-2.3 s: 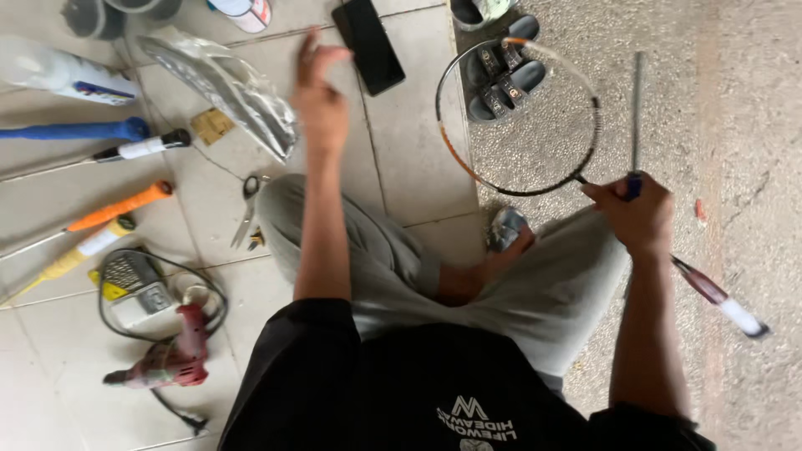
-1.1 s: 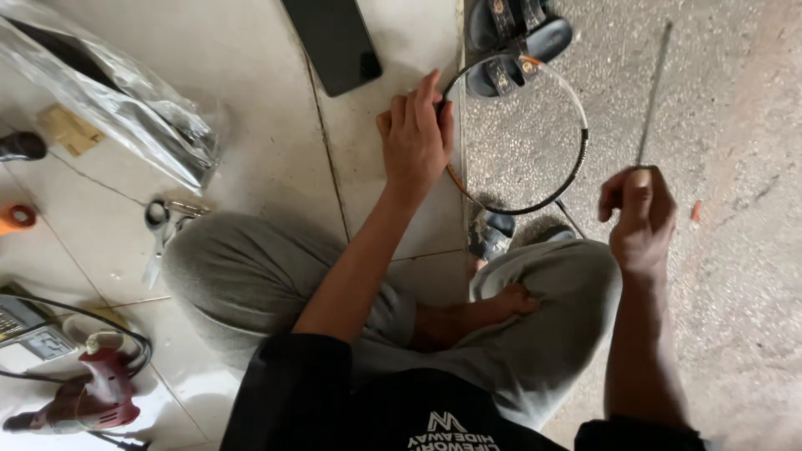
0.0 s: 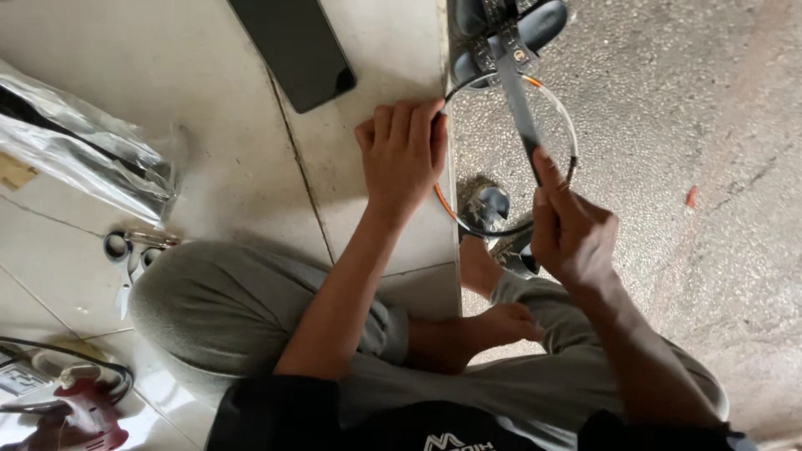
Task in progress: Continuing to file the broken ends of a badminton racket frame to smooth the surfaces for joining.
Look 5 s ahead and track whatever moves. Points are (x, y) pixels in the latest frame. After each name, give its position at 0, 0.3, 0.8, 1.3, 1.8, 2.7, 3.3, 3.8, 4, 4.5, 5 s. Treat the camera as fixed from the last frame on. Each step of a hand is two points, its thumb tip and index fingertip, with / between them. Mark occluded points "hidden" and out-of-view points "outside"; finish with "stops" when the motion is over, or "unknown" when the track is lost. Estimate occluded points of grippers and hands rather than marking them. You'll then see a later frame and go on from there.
unstrung black, orange and white badminton racket: (506, 153) (505, 145) (505, 145) (502, 143) (503, 143) (511, 145) (494, 170) (496, 167) (491, 164) (492, 185) (492, 177)
flat metal file with dark handle: (521, 115) (500, 138) (458, 25) (479, 108) (516, 111) (580, 36) (557, 55) (535, 66) (539, 94) (593, 130) (466, 130)
left hand: (444, 115)/(439, 105) (443, 111)/(440, 91) (442, 112)/(445, 91) (440, 110)/(440, 87) (437, 111)/(439, 88) (436, 113)/(439, 92) (417, 137)/(413, 121) (422, 137)/(425, 130) (415, 131)/(420, 124) (426, 140)/(428, 140) (430, 132)/(429, 133)
right hand: (544, 191)/(530, 148) (524, 192)/(507, 156) (479, 80)/(462, 33) (501, 166)/(487, 130) (534, 175)/(525, 140) (544, 64)/(565, 82) (524, 81)/(548, 89) (511, 100)/(544, 106) (506, 96)/(533, 72) (584, 185)/(589, 172) (476, 180)/(474, 138)

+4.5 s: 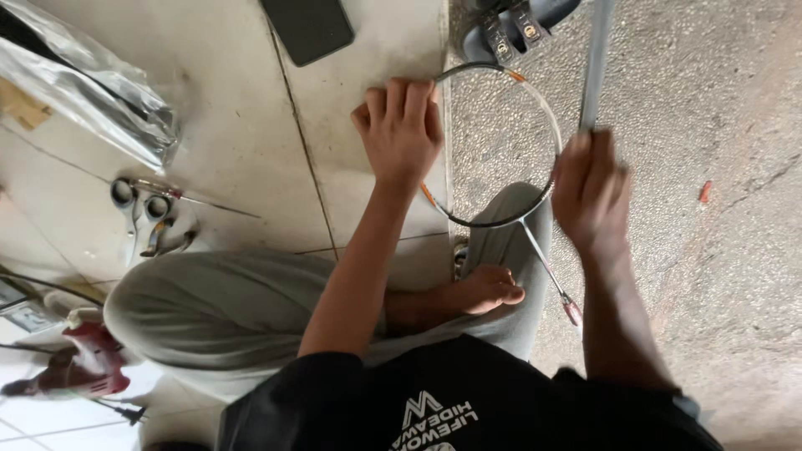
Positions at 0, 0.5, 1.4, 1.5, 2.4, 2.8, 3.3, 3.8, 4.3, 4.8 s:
flat metal file with dark handle: (593, 85) (466, 87) (499, 17) (512, 69) (486, 32) (490, 102) (530, 37) (490, 28) (467, 120) (476, 76)
left hand: (424, 96)/(426, 96) (428, 87)/(427, 89) (428, 86)/(425, 83) (424, 91)/(426, 88) (434, 83)/(427, 89) (426, 85)/(424, 88) (427, 86)/(425, 87) (430, 86)/(426, 88) (426, 95)/(424, 84) (426, 104)/(419, 77)
right hand: (581, 145)/(587, 130) (474, 141)/(473, 94) (501, 88)/(502, 35) (509, 141)/(521, 101) (479, 90)/(491, 49) (486, 168)/(492, 126) (513, 107)/(533, 66) (485, 84)/(495, 44) (484, 173)/(480, 141) (496, 134)/(491, 102)

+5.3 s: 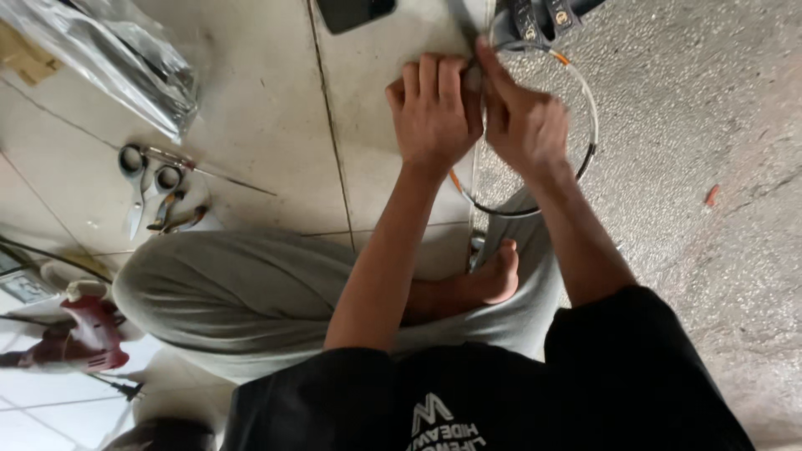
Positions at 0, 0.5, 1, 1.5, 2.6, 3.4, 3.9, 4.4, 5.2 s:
flat metal file with dark handle: (470, 28) (479, 32) (492, 56) (501, 85) (511, 98) outside (518, 75) (526, 104) (491, 84)
left hand: (473, 84)/(463, 70) (473, 93)/(466, 69) (472, 68)/(465, 68) (468, 67)/(459, 72) (469, 64)/(460, 67) (474, 65)/(463, 65) (467, 67)/(460, 66) (464, 71)/(461, 64) (463, 75)/(460, 64)
right hand: (489, 82)/(485, 43) (490, 88)/(490, 50) (502, 115)/(507, 77) (509, 140)/(508, 102) (505, 153)/(512, 115) (525, 65)/(541, 20) (508, 135)/(524, 97) (521, 165)/(531, 129) (508, 138)/(505, 105)

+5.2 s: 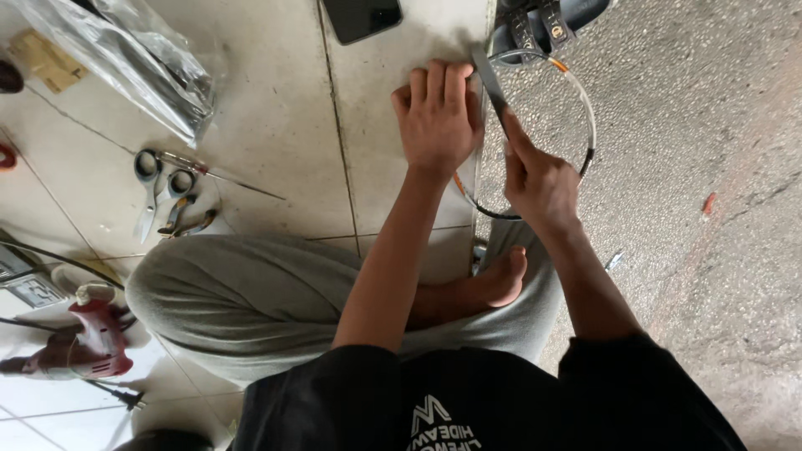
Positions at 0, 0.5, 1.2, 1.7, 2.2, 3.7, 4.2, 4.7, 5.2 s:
unstrung black, orange and white badminton racket: (524, 134) (523, 136) (522, 135) (522, 135) (523, 137) (522, 144) (587, 235) (650, 407) (595, 363)
flat metal file with dark handle: (495, 95) (512, 101) (508, 103) (523, 92) (576, 53) (600, 18) outside outside outside
left hand: (468, 85)/(466, 75) (467, 88)/(463, 87) (467, 91)/(464, 83) (466, 82)/(462, 79) (464, 86)/(464, 79) (465, 80)/(465, 71) (377, 200)/(358, 174) outside outside/(570, 436)
right hand: (511, 147)/(508, 115) (525, 154)/(525, 122) (522, 160)/(521, 125) (520, 154)/(532, 116) (550, 128)/(564, 84) (560, 60)/(553, 76) (757, 357)/(777, 319) (764, 369)/(735, 342) (718, 334)/(681, 301)

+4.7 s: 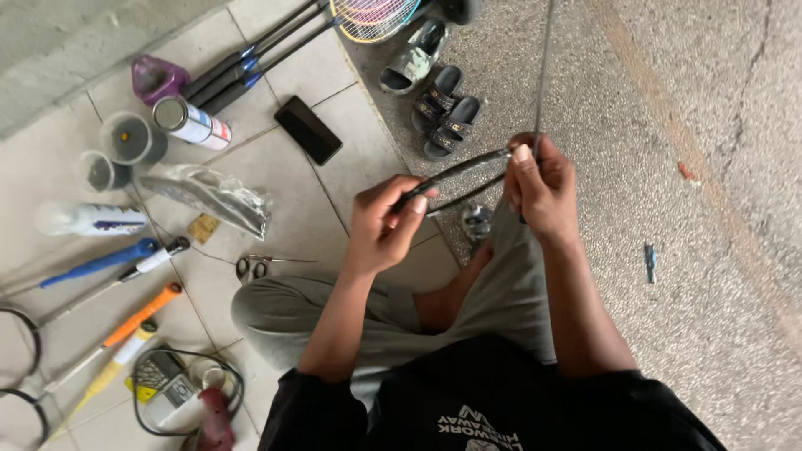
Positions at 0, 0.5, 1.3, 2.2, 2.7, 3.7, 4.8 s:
unstrung black, orange and white badminton racket: (464, 183) (436, 185) (395, 166) (382, 175) (374, 174) (374, 172) (377, 184)
flat metal file with dark handle: (543, 88) (511, 110) (360, 150) (351, 113) (391, 194) (375, 175) (430, 191)
left hand: (425, 200)/(437, 196) (403, 201)/(413, 199) (379, 178)/(389, 189) (362, 185)/(373, 201) (348, 180)/(359, 205) (349, 177)/(357, 204) (349, 186)/(352, 215)
right hand: (522, 147)/(506, 147) (499, 150)/(485, 153) (405, 189)/(372, 162) (399, 162)/(361, 126) (421, 234)/(397, 208) (399, 218)/(380, 193) (449, 240)/(444, 205)

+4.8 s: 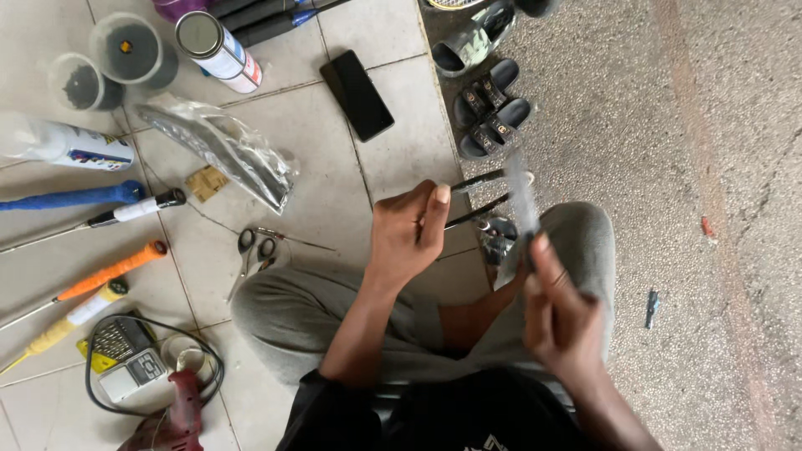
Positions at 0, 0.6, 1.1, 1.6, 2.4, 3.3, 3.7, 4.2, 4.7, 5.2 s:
unstrung black, orange and white badminton racket: (476, 199) (488, 198) (497, 188) (493, 197) (488, 199) (489, 205) (484, 208) (498, 198) (493, 192) (501, 195)
flat metal file with dark handle: (528, 219) (543, 166) (531, 238) (483, 137) (544, 174) (539, 223) (471, 167) (559, 239) (493, 157) (535, 236)
left hand: (444, 195)/(428, 227) (441, 190)/(428, 229) (473, 189)/(484, 191) (463, 191)/(473, 205) (450, 203)/(452, 224) (454, 207)/(455, 227) (450, 207)/(444, 239) (476, 217)/(458, 244) (477, 205)/(470, 234) (477, 197)/(467, 233)
right hand: (539, 283)/(543, 240) (539, 238)/(546, 190) (543, 291)/(541, 250) (504, 205)/(492, 166) (550, 239)/(547, 195) (547, 284)/(547, 238) (501, 228)/(488, 190) (570, 304)/(573, 260) (510, 220)/(494, 175) (550, 302)/(543, 258)

